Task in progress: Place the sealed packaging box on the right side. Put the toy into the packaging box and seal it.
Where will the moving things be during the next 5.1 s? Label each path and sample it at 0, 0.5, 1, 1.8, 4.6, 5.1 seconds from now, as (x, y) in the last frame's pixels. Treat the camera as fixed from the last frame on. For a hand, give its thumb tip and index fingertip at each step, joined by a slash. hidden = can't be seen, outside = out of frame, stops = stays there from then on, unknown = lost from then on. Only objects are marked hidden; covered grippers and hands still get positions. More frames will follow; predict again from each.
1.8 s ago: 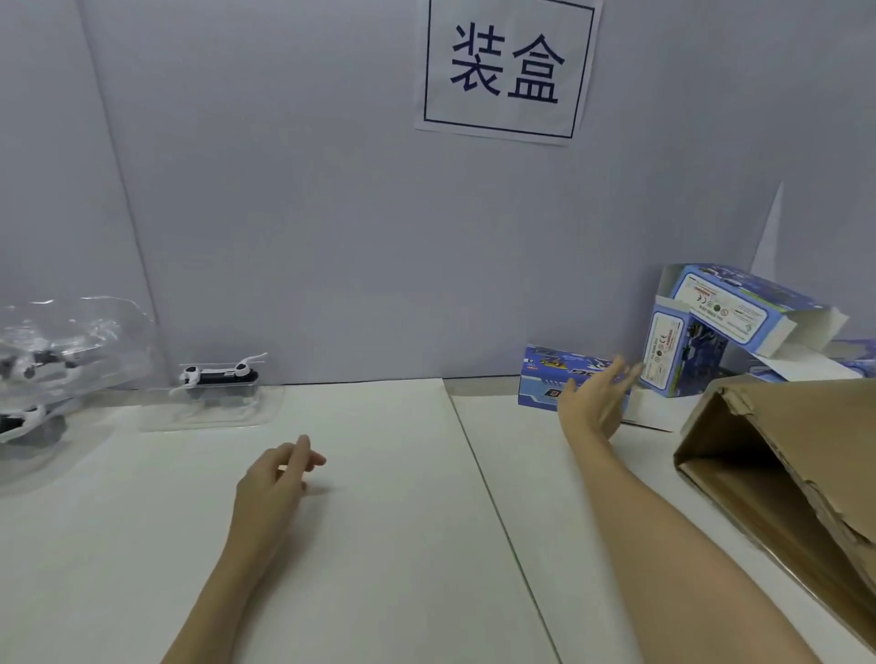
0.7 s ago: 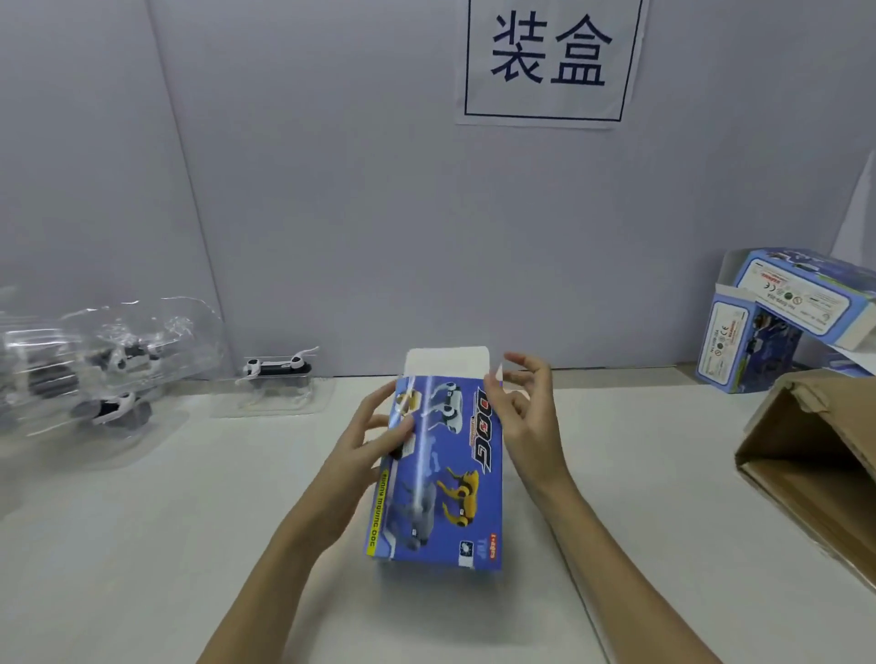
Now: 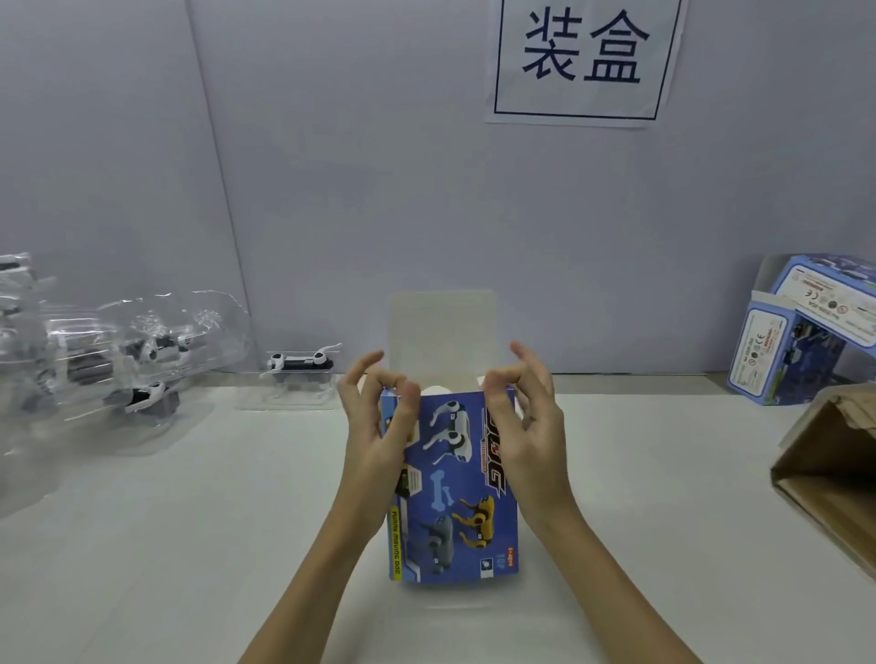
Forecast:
blue DOG toy box: (452, 482) (443, 477) (444, 473) (440, 481) (339, 416) (309, 407)
robot dog toy in clear tray: hidden hidden hidden outside (432, 367) (465, 392)
left hand: (412, 383)/(412, 392) (405, 384)/(407, 385) (416, 382)/(415, 374) (406, 382)/(405, 360) (389, 445)/(371, 423) (322, 402)/(304, 376)
right hand: (486, 382)/(479, 391) (485, 382)/(476, 384) (478, 388)/(476, 379) (472, 398)/(474, 366) (445, 408)/(448, 388) (476, 416)/(493, 420)

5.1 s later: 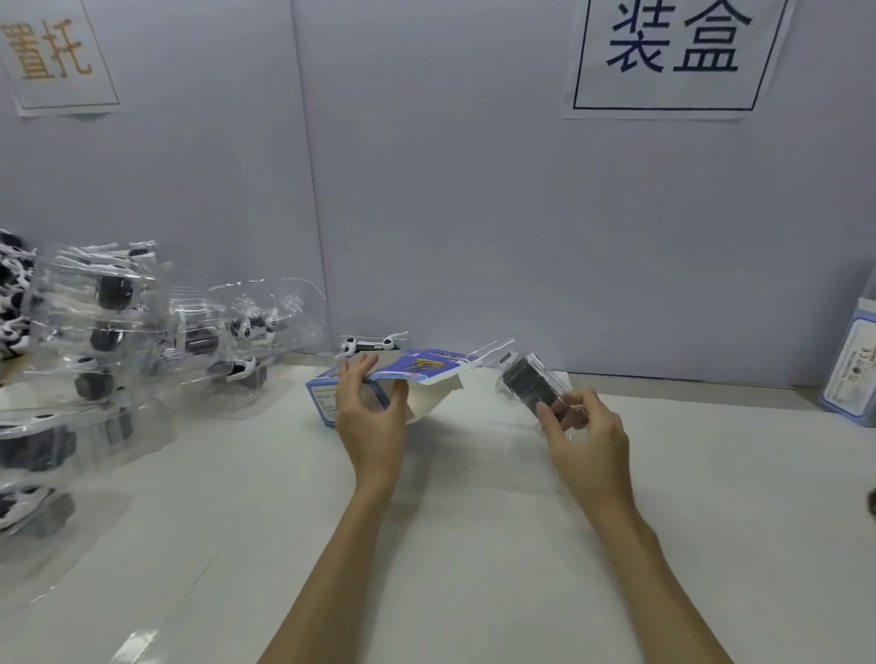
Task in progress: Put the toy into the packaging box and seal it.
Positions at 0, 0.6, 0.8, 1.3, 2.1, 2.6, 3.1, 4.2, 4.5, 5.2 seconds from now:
blue DOG toy box: (383, 387) (387, 387) (387, 392) (416, 402) (436, 400) (451, 414) (488, 400) (505, 436) (505, 452) (504, 445)
robot dog toy in clear tray: (531, 385) (498, 413) (488, 425) (505, 430) (531, 427) (511, 435) (475, 385) (504, 365) (508, 381) hidden
left hand: (395, 384)/(380, 359) (407, 380)/(393, 362) (414, 401)/(412, 373) (461, 426)/(462, 393) (486, 422)/(480, 403) (388, 392)/(383, 405) (457, 396)/(425, 362) (495, 400)/(449, 327) (492, 388)/(482, 384) (473, 377)/(471, 364)
right hand: (540, 409)/(557, 415) (503, 434)/(530, 436) (490, 440)/(514, 437) (497, 437)/(522, 432) (554, 427)/(550, 423) (559, 425)/(542, 413) (558, 384)/(533, 368) (531, 382)/(551, 337) (560, 367)/(532, 377) (547, 371)/(544, 369)

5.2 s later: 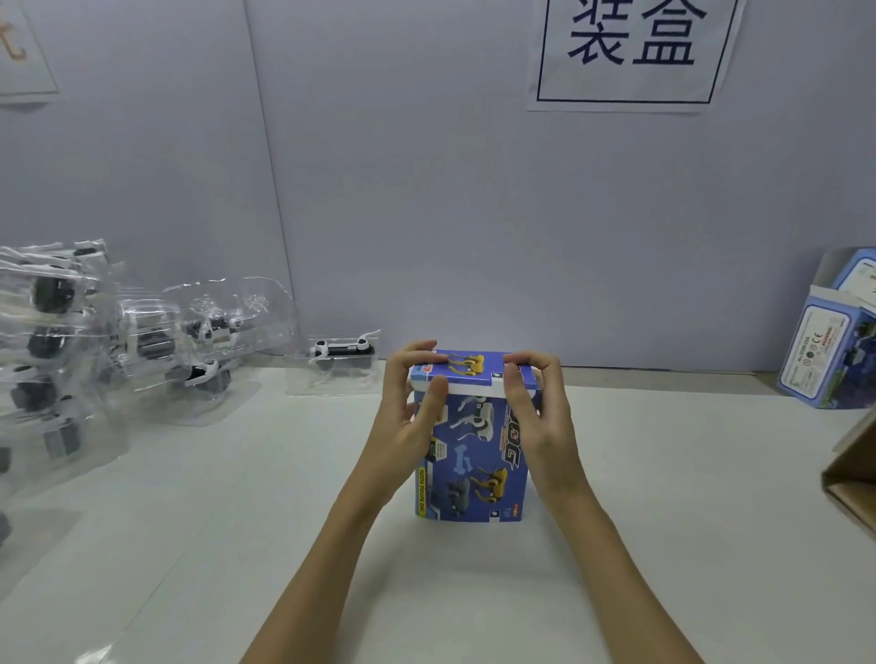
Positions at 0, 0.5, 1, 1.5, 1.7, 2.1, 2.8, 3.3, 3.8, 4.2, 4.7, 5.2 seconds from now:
blue DOG toy box: (471, 441) (437, 395) (432, 407) (433, 410) (433, 409) (431, 409) (426, 403) (425, 405) (418, 400) (412, 402) (409, 400) (439, 424)
left hand: (438, 373)/(437, 359) (512, 434)/(447, 336) (496, 452)/(462, 355) (496, 452)/(464, 375) (497, 452)/(465, 375) (499, 450)/(467, 374) (491, 431)/(449, 361) (501, 432)/(456, 367) (492, 424)/(464, 353) (499, 417)/(463, 366) (493, 412)/(442, 332) (527, 457)/(476, 353)
right hand: (512, 364)/(510, 362) (503, 374)/(507, 372) (499, 379)/(496, 339) (501, 382)/(497, 343) (499, 383)/(496, 344) (501, 382)/(495, 343) (498, 381)/(491, 348) (504, 381)/(497, 351) (501, 382)/(485, 343) (487, 383)/(472, 342) (463, 399)/(467, 344) (485, 388)/(507, 332)

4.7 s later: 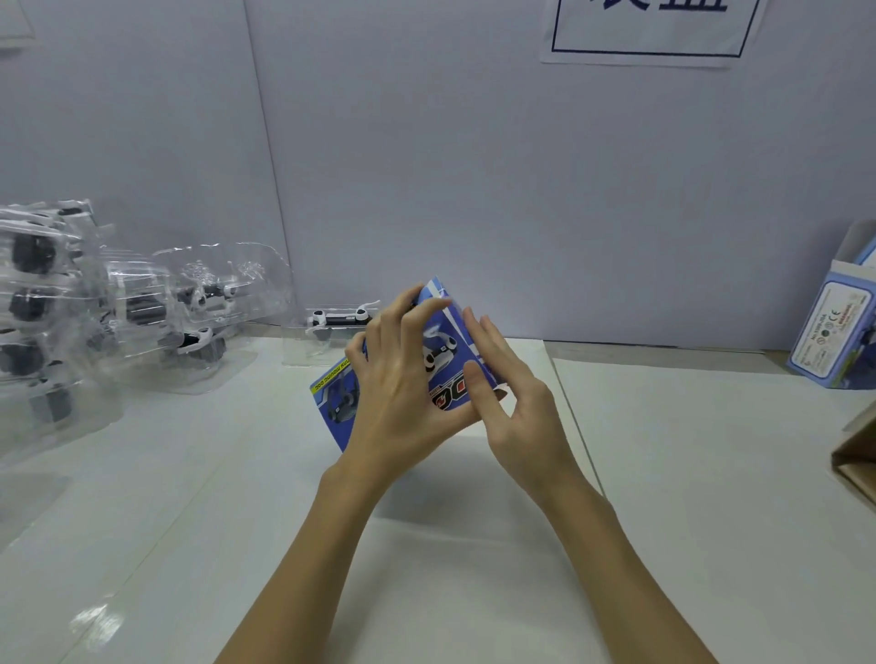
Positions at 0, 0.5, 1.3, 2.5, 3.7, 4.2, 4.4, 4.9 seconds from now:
blue DOG toy box: (408, 370) (439, 395) (418, 380) (430, 371) (463, 377) (639, 263) outside hidden
robot dog toy in clear tray: hidden hidden hidden hidden (464, 368) (639, 255) hidden hidden
left hand: (496, 383)/(444, 298) (530, 431)/(480, 321) (499, 388)/(438, 309) (393, 336)/(375, 355) (435, 356)/(427, 346) (334, 321)/(378, 331) (352, 332)/(399, 353) (494, 448)/(485, 412)
right hand: (465, 369)/(470, 311) (489, 358)/(513, 300) (463, 374)/(483, 317) (509, 360)/(504, 362) (511, 358)/(510, 357) (669, 298)/(637, 336) (855, 298)/outside (737, 345)/(767, 314)

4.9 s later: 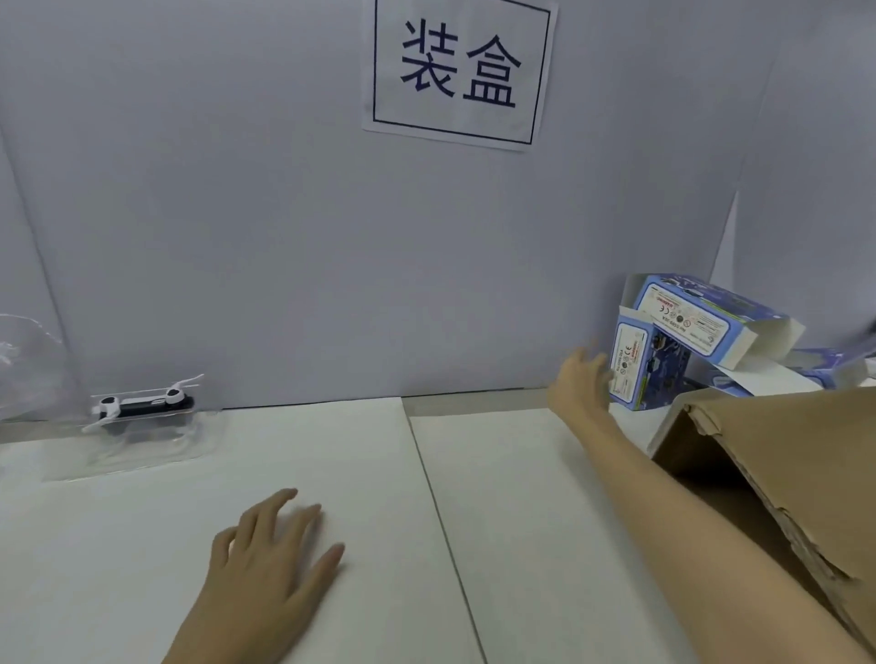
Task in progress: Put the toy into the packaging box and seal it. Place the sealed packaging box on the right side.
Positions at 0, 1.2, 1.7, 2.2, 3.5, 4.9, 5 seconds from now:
blue DOG box with white dog flap: (712, 318) (579, 311) (467, 410) (292, 433) (340, 422) (359, 485) (360, 488)
blue DOG box with yellow dog flap: (647, 363) (647, 363) (576, 403) (391, 424) (397, 451) stops
left hand: (329, 555)/(328, 500) (341, 512)/(331, 527) (329, 546)/(331, 517) (316, 507)/(290, 472) (220, 495)/(242, 405) (265, 440)/(272, 412) (264, 444)/(283, 420)
right hand: (563, 386)/(580, 356) (555, 372)/(550, 337) (524, 383)/(563, 348) (398, 441)/(401, 408) (382, 435)/(369, 397) (362, 434)/(367, 405) (374, 447)/(359, 417)

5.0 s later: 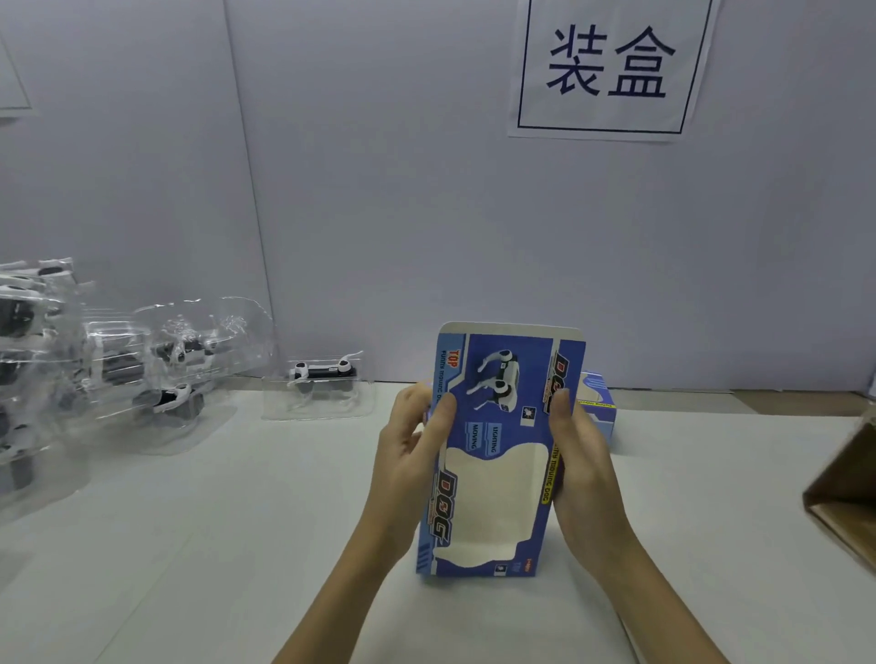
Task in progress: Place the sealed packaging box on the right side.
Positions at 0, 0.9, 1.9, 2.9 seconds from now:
blue DOG box with white dog flap: (495, 459) (481, 485) (482, 481) (431, 444)
left hand: (448, 400)/(455, 385) (439, 402)/(456, 383) (455, 401)/(422, 370) (474, 467)/(464, 388)
right hand: (548, 407)/(522, 387) (529, 407)/(512, 388) (523, 415)/(524, 373) (485, 433)/(503, 391)

